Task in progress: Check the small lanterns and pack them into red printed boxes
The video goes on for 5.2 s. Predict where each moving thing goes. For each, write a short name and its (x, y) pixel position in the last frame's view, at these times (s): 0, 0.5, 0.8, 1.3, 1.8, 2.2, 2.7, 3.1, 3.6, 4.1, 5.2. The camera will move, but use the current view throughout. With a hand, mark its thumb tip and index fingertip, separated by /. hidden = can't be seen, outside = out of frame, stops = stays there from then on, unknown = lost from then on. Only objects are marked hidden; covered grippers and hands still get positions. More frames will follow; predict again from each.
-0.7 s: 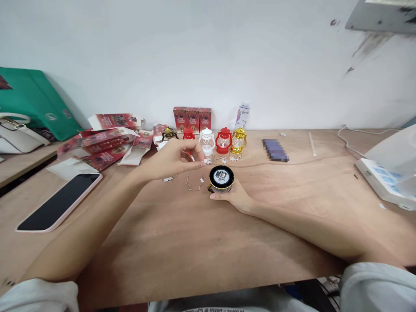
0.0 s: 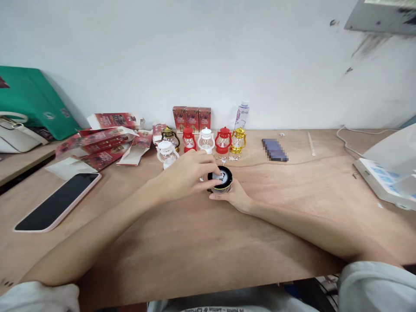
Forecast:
bronze mini lantern: (222, 180) (221, 181) (221, 181) (219, 181) (220, 181) (221, 181) (221, 181) (221, 180) (222, 181) (223, 180) (222, 196)
white battery cover: (217, 176) (220, 179) (221, 179) (223, 168) (219, 171) (221, 176) (222, 177) (222, 178) (222, 178) (223, 179) (223, 197)
left hand: (221, 180)/(218, 178) (216, 176)/(217, 184) (220, 177)/(219, 183) (219, 170)/(216, 174) (217, 167)/(219, 169) (208, 176)/(218, 182) (215, 172)/(220, 176) (216, 174)/(215, 180) (213, 178)/(215, 182) (212, 177)/(215, 183) (222, 201)/(231, 186)
right hand: (209, 198)/(210, 178) (208, 199)/(209, 178) (208, 199)/(209, 180) (208, 199)/(209, 178) (208, 199)/(209, 179) (209, 199)/(209, 179) (209, 199)/(210, 182) (209, 199)/(211, 180) (209, 199)/(212, 181) (209, 197)/(214, 179) (210, 207)/(209, 184)

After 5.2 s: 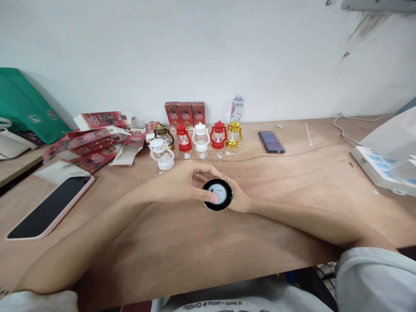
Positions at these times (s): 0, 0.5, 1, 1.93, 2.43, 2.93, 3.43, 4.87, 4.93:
bronze mini lantern: (217, 192) (216, 186) (219, 175) (219, 177) (207, 181) (206, 183) (211, 166) stops
white battery cover: (218, 193) (217, 186) (219, 174) (219, 176) (201, 179) (198, 183) hidden hidden hidden
left hand: (217, 198)/(225, 182) (219, 189)/(225, 181) (223, 190)/(215, 170) (222, 191)/(212, 175) (192, 178)/(195, 181) unknown
right hand: (206, 204)/(204, 181) (205, 203)/(206, 181) (206, 195)/(208, 176) (206, 197)/(207, 173) (205, 198)/(212, 179) (206, 198)/(212, 180) (213, 180)/(218, 170) (224, 170)/(223, 166) (224, 172)/(221, 167)

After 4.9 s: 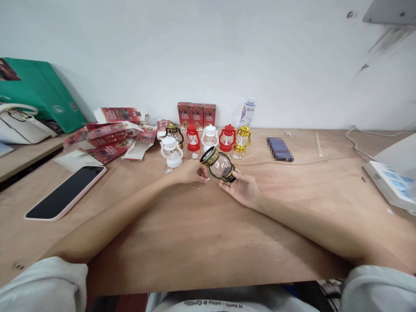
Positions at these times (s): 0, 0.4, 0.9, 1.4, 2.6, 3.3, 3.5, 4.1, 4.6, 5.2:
bronze mini lantern: (218, 165) (227, 170) (227, 172) (218, 178) (220, 182) stops
white battery cover: hidden (227, 158) (228, 163) (214, 171) (218, 178) stops
small white plastic tab: (207, 179) (208, 179) (206, 166) (202, 141) (219, 172) (220, 173) hidden hidden hidden (220, 175)
left hand: (207, 181)/(205, 179) (206, 181)/(206, 181) (206, 182)/(211, 179) (200, 148)/(203, 150) (219, 168)/(218, 174) (220, 171)/(218, 176) (221, 173)/(218, 177) (219, 173)/(219, 180) (219, 173)/(215, 179) (218, 173)/(220, 178)
right hand: (231, 175)/(229, 169) (226, 192)/(222, 173) (225, 193)/(223, 175) (224, 201)/(218, 177) stops

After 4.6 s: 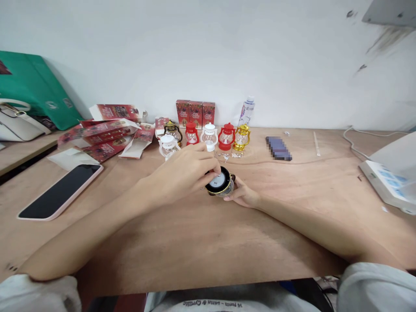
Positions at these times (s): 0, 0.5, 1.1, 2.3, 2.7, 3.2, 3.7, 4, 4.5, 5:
bronze mini lantern: (220, 183) (221, 182) (219, 182) (223, 173) (216, 178) (214, 179) (215, 182) (215, 182) (220, 186) (223, 186)
thin wire lantern handle: (196, 188) (196, 188) (196, 188) hidden (193, 155) (204, 155) (209, 158) (206, 161) (207, 161) (209, 166)
left hand: (219, 172)/(215, 178) (218, 171)/(220, 177) (212, 171)/(214, 178) (201, 188)/(200, 188) (199, 151)/(202, 152) (209, 153)/(210, 153) (213, 153)/(217, 155) (215, 156)/(215, 157) (218, 154)/(219, 158) (217, 163)/(213, 165)
right hand: (224, 202)/(217, 179) (225, 202)/(217, 179) (224, 201)/(217, 179) (220, 180)/(223, 166) (218, 189)/(215, 168) (217, 191)/(212, 170) (217, 194)/(213, 173) (217, 194)/(213, 175) (221, 187)/(215, 179) (229, 182)/(218, 180)

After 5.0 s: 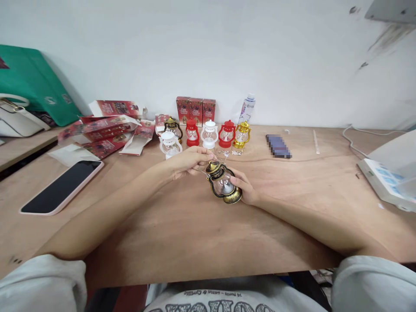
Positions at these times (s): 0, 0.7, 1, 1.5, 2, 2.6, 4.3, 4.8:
bronze mini lantern: (224, 182) (224, 183) (225, 182) (228, 181) (228, 180) (228, 179) (218, 169) (220, 170)
thin wire lantern handle: (209, 162) (210, 163) (211, 163) (209, 165) (208, 166) (209, 166) (219, 171) (221, 169)
left hand: (218, 160)/(214, 161) (214, 159)/(213, 160) (212, 159)/(214, 160) (214, 160)/(213, 159) (212, 162)/(211, 159) (214, 162)/(211, 159) (182, 160)/(187, 145) (153, 141)/(157, 131)
right hand: (229, 178)/(218, 176) (231, 178)/(220, 176) (232, 177)/(220, 175) (234, 174)/(219, 172) (234, 173)/(219, 170) (234, 172)/(219, 171) (219, 179)/(219, 164) (225, 179)/(225, 164)

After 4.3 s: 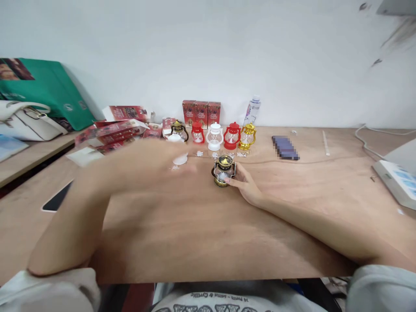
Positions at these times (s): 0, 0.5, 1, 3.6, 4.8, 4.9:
red printed box: (120, 129) (120, 129) (120, 129) hidden (209, 95) (211, 99)
left hand: (189, 162)/(194, 148) (160, 143)/(164, 134) (149, 128)/(155, 127) (174, 94)/(175, 73) (215, 133)/(189, 84) (216, 134)/(196, 92)
right hand: (225, 181)/(225, 166) (231, 181)/(230, 166) (232, 179)/(233, 165) (212, 139)/(230, 93) (211, 131)/(221, 108) (209, 131)/(219, 111)

